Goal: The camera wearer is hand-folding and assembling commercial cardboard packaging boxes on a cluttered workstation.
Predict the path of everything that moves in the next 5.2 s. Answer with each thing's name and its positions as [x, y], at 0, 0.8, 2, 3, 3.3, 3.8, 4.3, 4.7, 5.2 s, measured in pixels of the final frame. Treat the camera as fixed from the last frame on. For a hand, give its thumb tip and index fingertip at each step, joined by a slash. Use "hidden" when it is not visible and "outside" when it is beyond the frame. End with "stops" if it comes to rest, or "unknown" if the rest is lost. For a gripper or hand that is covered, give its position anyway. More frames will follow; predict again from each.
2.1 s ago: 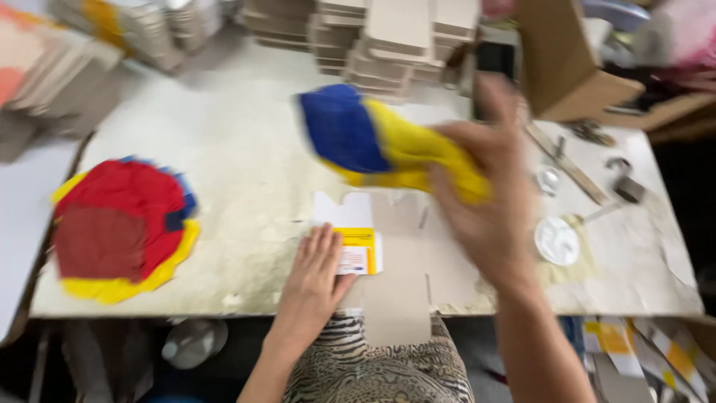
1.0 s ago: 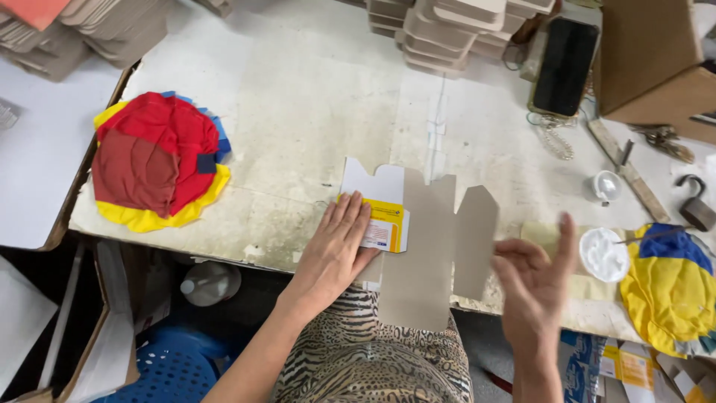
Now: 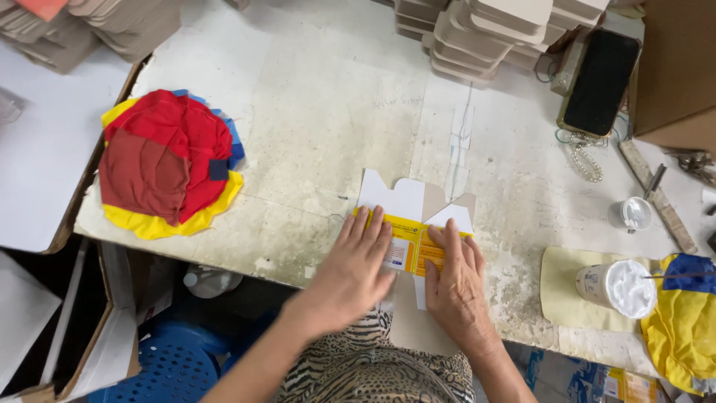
red cloth pad with yellow edge: [170, 162] [364, 231] [258, 166] stops
yellow and white carton blank: [420, 249] [433, 265] [422, 245] hidden hidden hidden hidden hidden hidden
yellow and white carton blank: hidden hidden outside [419, 256] [422, 258] [429, 264] [437, 267] [445, 273] [432, 269]
left hand: [399, 270]/[388, 217] [401, 252]/[415, 221] [420, 275]/[422, 243] [373, 291]/[377, 270] [362, 265]/[362, 220] [393, 280]/[393, 237] [391, 277]/[391, 234] [394, 286]/[398, 239] [394, 280]/[392, 239]
right hand: [433, 262]/[453, 221] [432, 264]/[494, 224] [503, 15]/outside [408, 286]/[440, 236] [414, 285]/[464, 235] [408, 289]/[452, 239] [493, 307]/[506, 271] [664, 349]/[659, 303] [457, 271]/[445, 251]

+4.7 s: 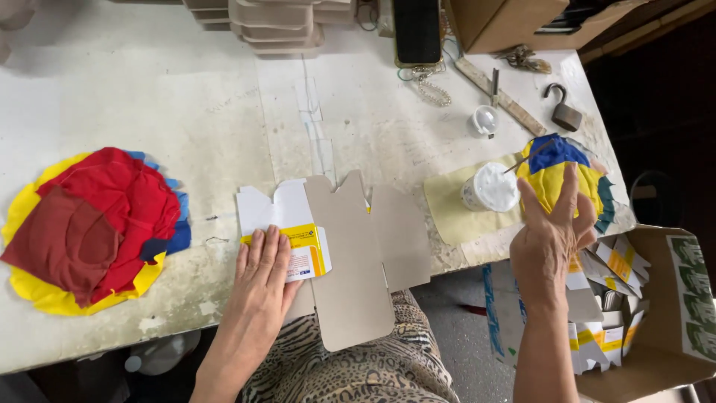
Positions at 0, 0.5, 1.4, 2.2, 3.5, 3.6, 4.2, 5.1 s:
yellow and white carton blank: [341, 249] [324, 252] [317, 253] [322, 253] [323, 256] [322, 256] [311, 251] [316, 252]
left hand: [299, 284]/[281, 238] [295, 278]/[274, 241] [297, 284]/[274, 243] [298, 283]/[273, 244] [292, 284]/[271, 244] [293, 285]/[269, 243] [292, 282]/[268, 239] [329, 280]/[264, 230]
right hand: [538, 228]/[520, 192] [347, 243]/[329, 230] [349, 249]/[312, 234] [358, 265]/[322, 256] [398, 258]/[444, 184] [377, 253]/[412, 189] [338, 251]/[337, 200] [341, 255]/[344, 193]

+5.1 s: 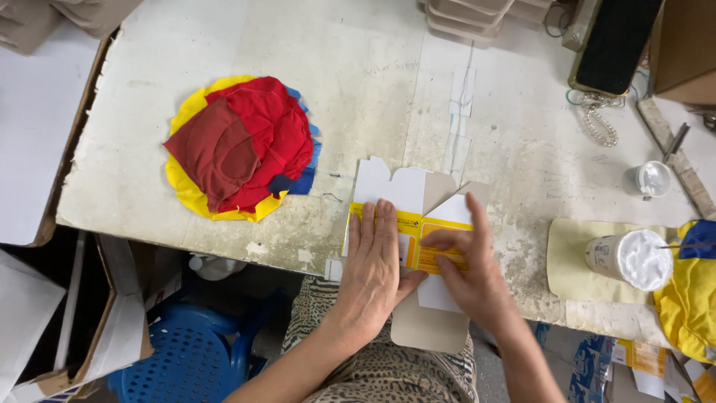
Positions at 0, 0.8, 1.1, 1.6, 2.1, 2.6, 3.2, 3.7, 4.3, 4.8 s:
red cloth pad with yellow edge: [241, 147] [400, 87] [536, 114] stops
yellow and white carton blank: hidden hidden hidden hidden outside outside [433, 244] [410, 244] [425, 247] [426, 247]
left hand: [421, 277]/[385, 208] [421, 281]/[419, 238] [419, 280]/[416, 235] [422, 279]/[419, 226] [421, 274]/[417, 231] [418, 281]/[411, 237] [415, 286]/[410, 255] [359, 290]/[359, 240] [393, 265]/[382, 214] [393, 265]/[382, 214]
right hand: [442, 258]/[472, 199] [421, 105]/[404, 55] [456, 205]/[522, 118] [428, 189]/[498, 133] [537, 64]/outside outside [445, 260]/[479, 209] [405, 269]/[429, 216] [408, 276]/[458, 216] [411, 271]/[456, 218]

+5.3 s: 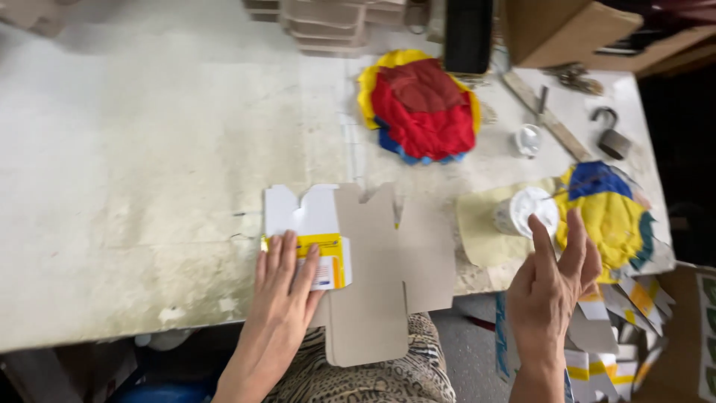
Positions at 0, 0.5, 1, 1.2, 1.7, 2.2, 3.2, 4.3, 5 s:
yellow and white carton blank: [360, 260] [363, 261] [349, 264] [349, 265] [350, 265] [350, 266] [346, 268] [336, 263] [338, 271]
left hand: [322, 291]/[311, 246] [322, 294]/[311, 249] [323, 292]/[305, 250] [325, 292]/[306, 250] [327, 295]/[306, 251] [326, 294]/[306, 250] [321, 292]/[301, 251] [346, 295]/[292, 238] [348, 294]/[290, 245]
right hand: [527, 260]/[527, 223] [546, 256]/[542, 220] [366, 266]/[344, 246] [373, 279]/[345, 261] [387, 273]/[344, 245] [384, 274]/[342, 250] [435, 281]/[497, 204] [364, 266]/[363, 227] [399, 166]/[422, 109]

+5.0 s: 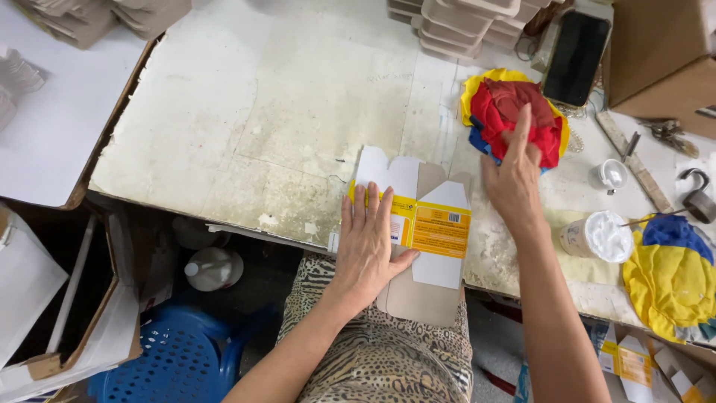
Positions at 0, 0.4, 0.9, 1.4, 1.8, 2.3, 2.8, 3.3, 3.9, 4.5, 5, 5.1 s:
yellow and white carton blank: [415, 227] [411, 227] [415, 223] [416, 228] [416, 222] [415, 228] [413, 277] hidden hidden hidden hidden hidden
yellow and white carton blank: hidden hidden hidden outside outside outside [419, 204] [410, 222] [421, 228] [420, 229] [427, 233] [429, 234]
left hand: [416, 253]/[386, 189] [413, 253]/[408, 209] [412, 252]/[413, 213] [417, 258]/[416, 219] [415, 251]/[414, 213] [415, 259]/[414, 219] [411, 257]/[401, 220] [378, 267]/[376, 248] [386, 242]/[379, 200] [392, 248]/[390, 207] [389, 243]/[391, 207] [389, 249]/[394, 209]
right hand: [489, 159]/[530, 108] [432, 223]/[464, 172] [442, 218]/[456, 165] outside [539, 12]/outside outside [491, 287]/[485, 236] [411, 251]/[431, 206] [414, 253]/[462, 203] [407, 252]/[448, 202] [481, 261]/[494, 223] [576, 269]/[582, 235]

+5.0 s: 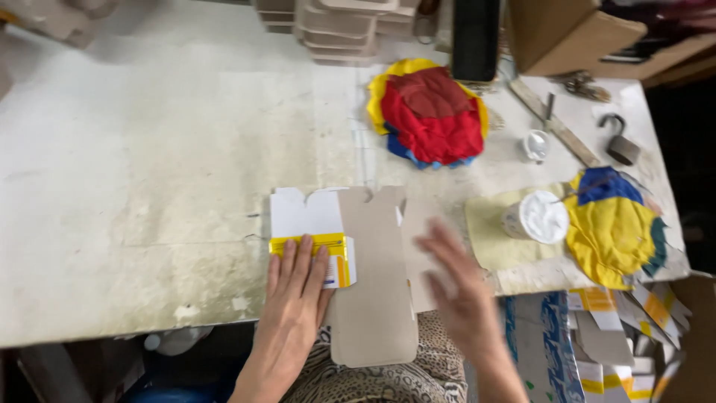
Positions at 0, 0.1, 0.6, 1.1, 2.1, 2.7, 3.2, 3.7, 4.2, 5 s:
yellow and white carton blank: [365, 264] [367, 264] [369, 264] [352, 262] [354, 263] [354, 265] [357, 264] [345, 263] [346, 259] [348, 265]
right hand: [425, 282]/[425, 243] [518, 260]/[515, 227] [521, 251]/[524, 217] [373, 269]/[354, 247] [384, 269]/[352, 250] [397, 293]/[361, 278] [477, 270]/[524, 223] [370, 276]/[394, 218] [366, 275]/[379, 221] [369, 276]/[382, 229]

